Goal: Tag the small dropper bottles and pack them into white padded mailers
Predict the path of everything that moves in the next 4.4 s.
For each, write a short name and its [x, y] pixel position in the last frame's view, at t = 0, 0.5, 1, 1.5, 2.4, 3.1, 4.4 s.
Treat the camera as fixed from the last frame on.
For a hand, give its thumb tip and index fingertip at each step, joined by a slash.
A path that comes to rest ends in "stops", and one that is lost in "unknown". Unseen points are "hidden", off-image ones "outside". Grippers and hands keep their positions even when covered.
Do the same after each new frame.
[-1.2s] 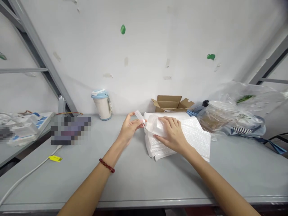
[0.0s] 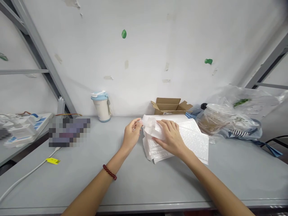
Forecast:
white padded mailer: [176, 137] [176, 137] [177, 138] [175, 140] [163, 130] [165, 128] [168, 128]
left hand: [142, 121]/[143, 120] [147, 125]/[151, 128] [151, 128]/[151, 127] [154, 133]/[157, 133] [142, 124]/[139, 121] [153, 131]/[152, 123] [146, 124]/[145, 133]
right hand: [154, 136]/[156, 122] [154, 136]/[154, 124] [154, 137]/[153, 125] [155, 139]/[150, 125] [166, 136]/[157, 121] [168, 133]/[155, 122] [161, 132]/[152, 129]

